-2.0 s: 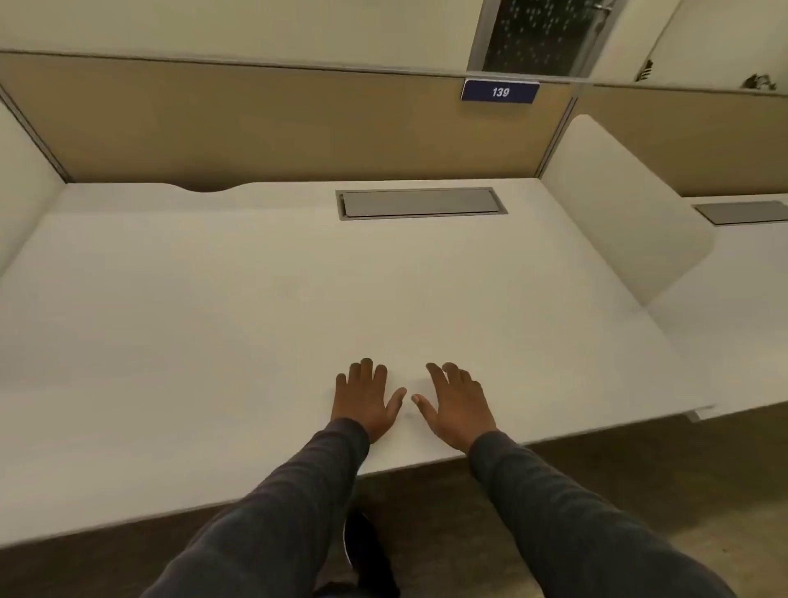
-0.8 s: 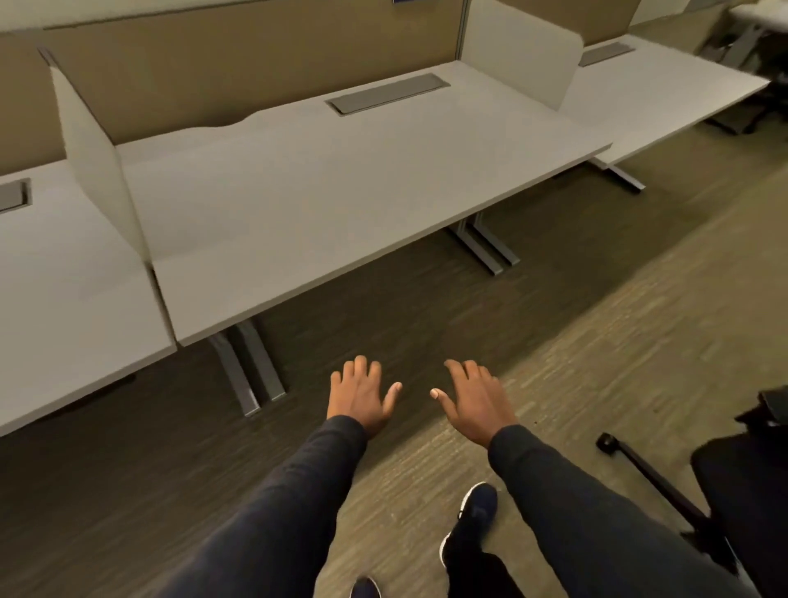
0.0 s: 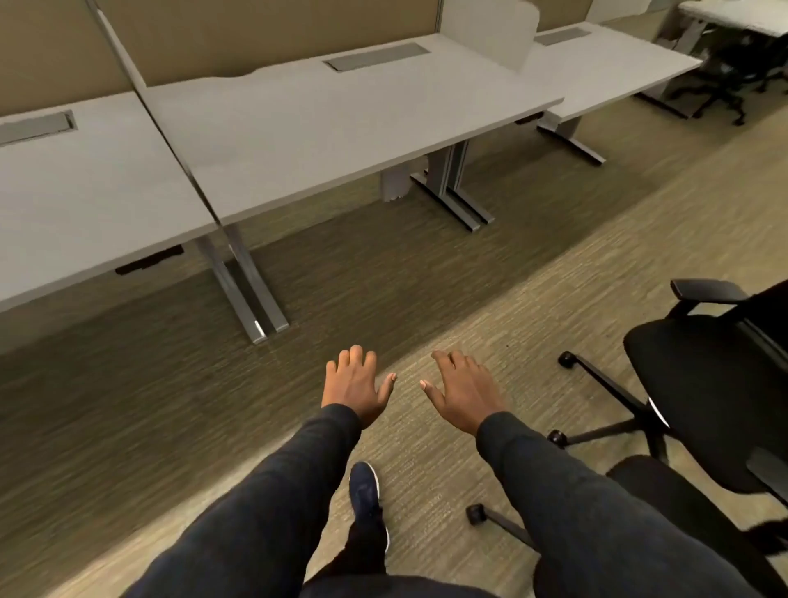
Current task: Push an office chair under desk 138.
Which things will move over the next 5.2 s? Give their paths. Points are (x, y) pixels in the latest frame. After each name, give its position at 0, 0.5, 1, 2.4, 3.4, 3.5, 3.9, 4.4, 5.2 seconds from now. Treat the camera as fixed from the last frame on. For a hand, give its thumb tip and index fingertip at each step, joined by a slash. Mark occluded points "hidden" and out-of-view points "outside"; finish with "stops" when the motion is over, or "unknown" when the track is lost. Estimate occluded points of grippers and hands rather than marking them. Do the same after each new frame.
black mesh-back office chair: (653, 524) (653, 524) (653, 524) (653, 524) (653, 524) (653, 524) outside (636, 588) (534, 476)
left hand: (391, 373)/(368, 366) (399, 564)/(366, 535) outside outside outside outside outside outside outside
right hand: (423, 381)/(436, 354) (429, 558)/(441, 504) outside outside outside outside outside outside outside

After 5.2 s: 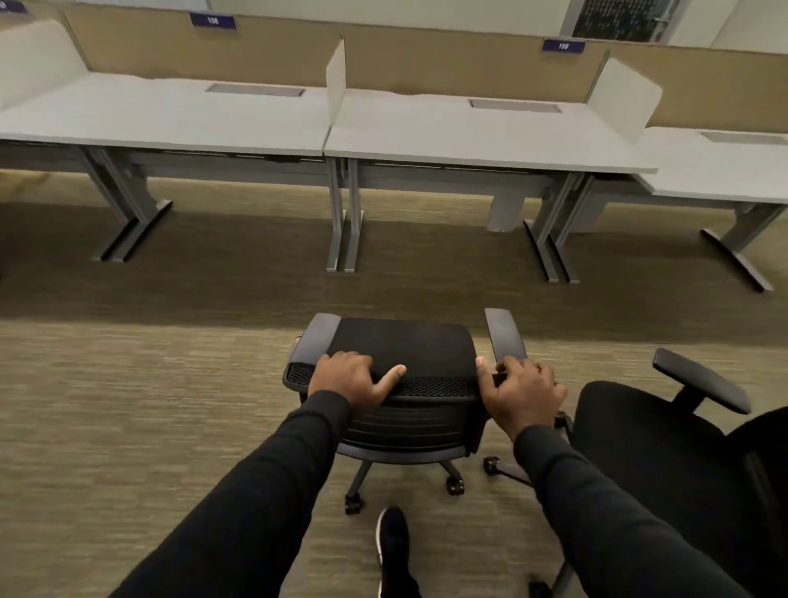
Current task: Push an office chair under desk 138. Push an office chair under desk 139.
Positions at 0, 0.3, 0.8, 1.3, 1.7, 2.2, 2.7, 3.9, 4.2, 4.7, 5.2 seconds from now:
black mesh-back office chair: (406, 397) (398, 352) (373, 309) (319, 285) (273, 261) (228, 243) (212, 227) (243, 227) stops
left hand: (403, 369)/(363, 386) (387, 295)/(355, 313) (328, 228)/(303, 244) (237, 191)/(218, 204) (183, 167)/(164, 176) (129, 148)/(111, 157) (113, 125)/(101, 139) (156, 132)/(164, 123) (177, 166)/(186, 150) (235, 219)/(246, 196) (348, 263)/(356, 240)
right hand: (483, 361)/(500, 377) (456, 288)/(470, 309) (387, 228)/(402, 250) (290, 200)/(305, 220) (217, 169)/(243, 188) (156, 152)/(184, 170) (150, 136)/(174, 152) (157, 142)/(185, 132) (164, 161)/(195, 151) (213, 221)/(250, 208) (327, 260)/(363, 247)

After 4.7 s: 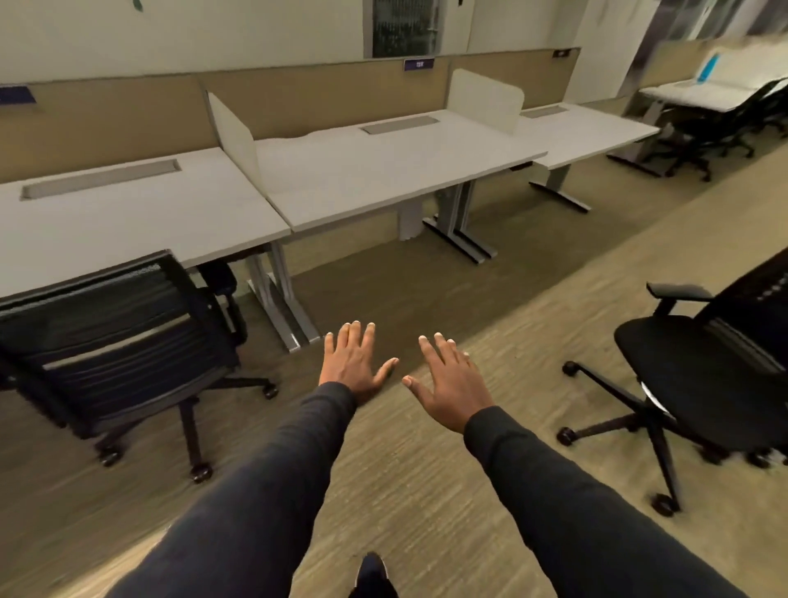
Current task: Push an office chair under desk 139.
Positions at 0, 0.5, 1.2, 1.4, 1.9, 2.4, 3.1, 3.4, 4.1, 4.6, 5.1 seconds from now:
black mesh-back office chair: (714, 376) (714, 376) (714, 376) (714, 376) (714, 376) outside (769, 338) (741, 333) (636, 309) (573, 272) (523, 236)
left hand: (396, 358)/(368, 323) (532, 339)/(499, 312) (734, 344)/(686, 322) outside/(753, 333) outside outside outside outside outside (672, 233)/(671, 202) (564, 200)/(559, 186)
right hand: (406, 376)/(424, 337) (543, 348)/(549, 316) (778, 348)/(763, 317) outside outside outside outside outside (765, 225)/(754, 213) (669, 190)/(658, 186) (605, 169)/(590, 161)

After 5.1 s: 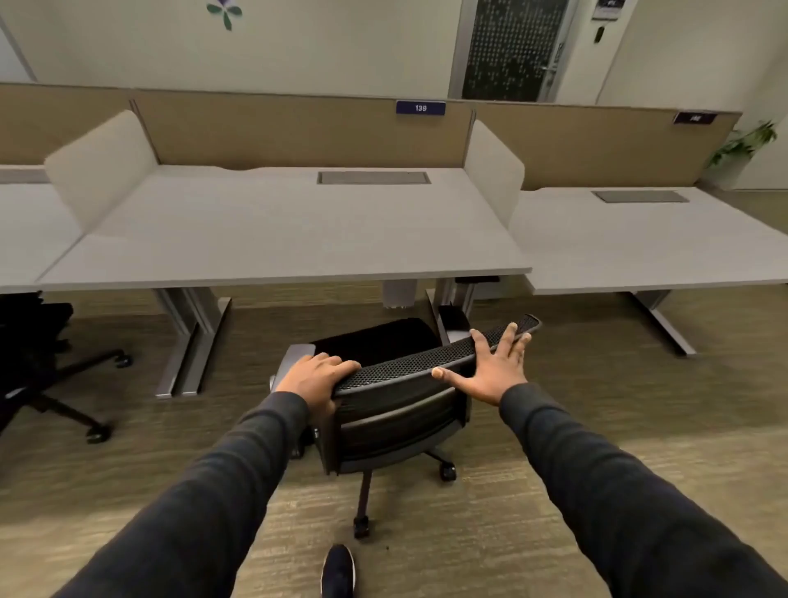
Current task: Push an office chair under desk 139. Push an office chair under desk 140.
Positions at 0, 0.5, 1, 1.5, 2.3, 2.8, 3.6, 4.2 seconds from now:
black mesh-back office chair: (392, 395) (380, 342) (375, 323) (376, 315) stops
left hand: (337, 398)/(360, 364) (315, 296)/(330, 278) (301, 268)/(311, 261) (331, 296)/(323, 253) (585, 531)/(586, 469) outside outside outside
right hand: (438, 370)/(474, 330) (389, 276)/(428, 262) (375, 263)/(409, 249) (391, 299)/(417, 274) (619, 580)/(657, 523) outside unknown

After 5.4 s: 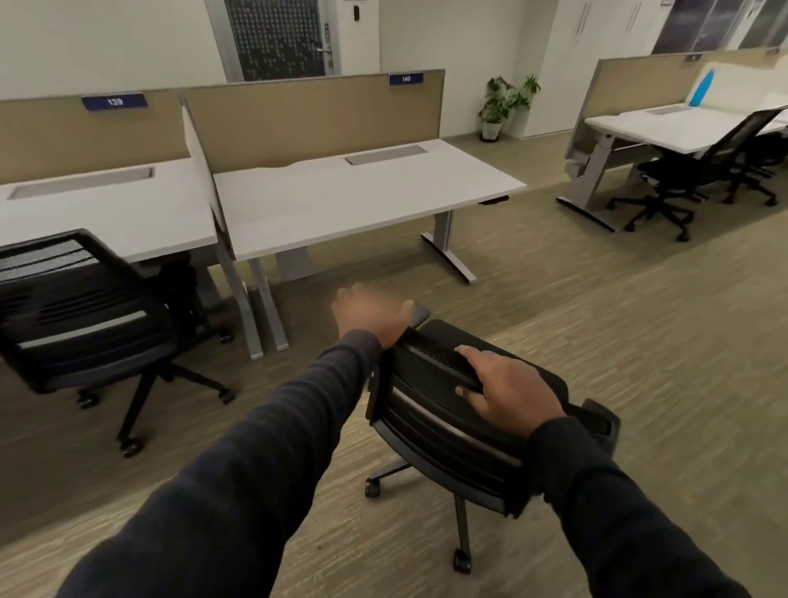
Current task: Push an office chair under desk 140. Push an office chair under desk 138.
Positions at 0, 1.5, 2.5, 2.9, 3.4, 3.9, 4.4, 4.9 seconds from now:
black mesh-back office chair: (465, 413) (453, 252) (445, 249) (442, 249) (433, 249) (432, 249) (469, 286) (469, 286)
left hand: (409, 302)/(383, 314) (459, 161)/(433, 173) (450, 160)/(425, 166) (447, 162)/(422, 167) (434, 159)/(408, 164) (423, 152)/(401, 162) (325, 170)/(309, 161) (200, 175)/(189, 166)
right hand: (457, 385)/(457, 343) (483, 167)/(488, 168) (474, 162)/(481, 163) (471, 165)/(479, 165) (459, 161)/(466, 162) (450, 156)/(459, 160) (358, 163)/(374, 153) (222, 170)/(245, 162)

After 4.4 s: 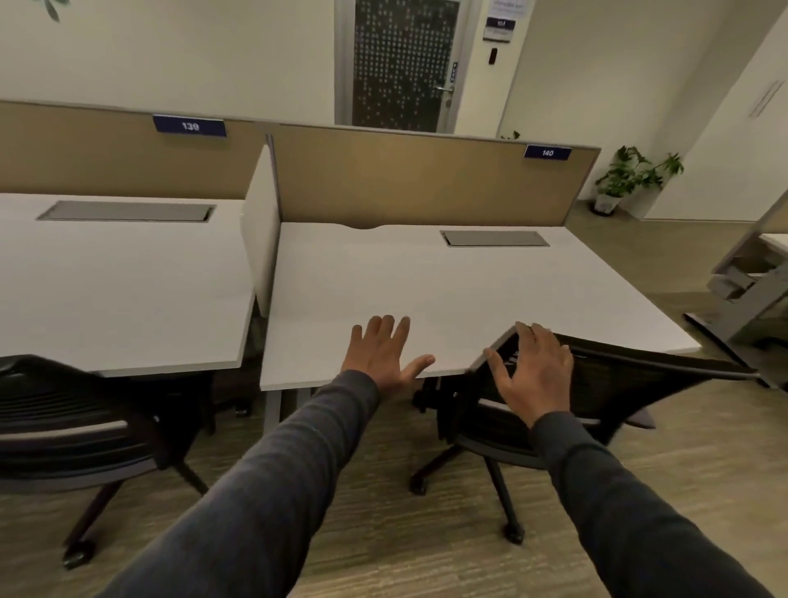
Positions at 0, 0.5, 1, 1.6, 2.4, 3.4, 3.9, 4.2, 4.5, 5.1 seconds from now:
left hand: (428, 354)/(404, 316) (221, 311)/(216, 279) outside/(17, 252) outside outside outside outside outside outside unknown
right hand: (489, 351)/(520, 328) (256, 315)/(301, 293) (16, 282)/(87, 262) outside outside outside outside outside outside outside

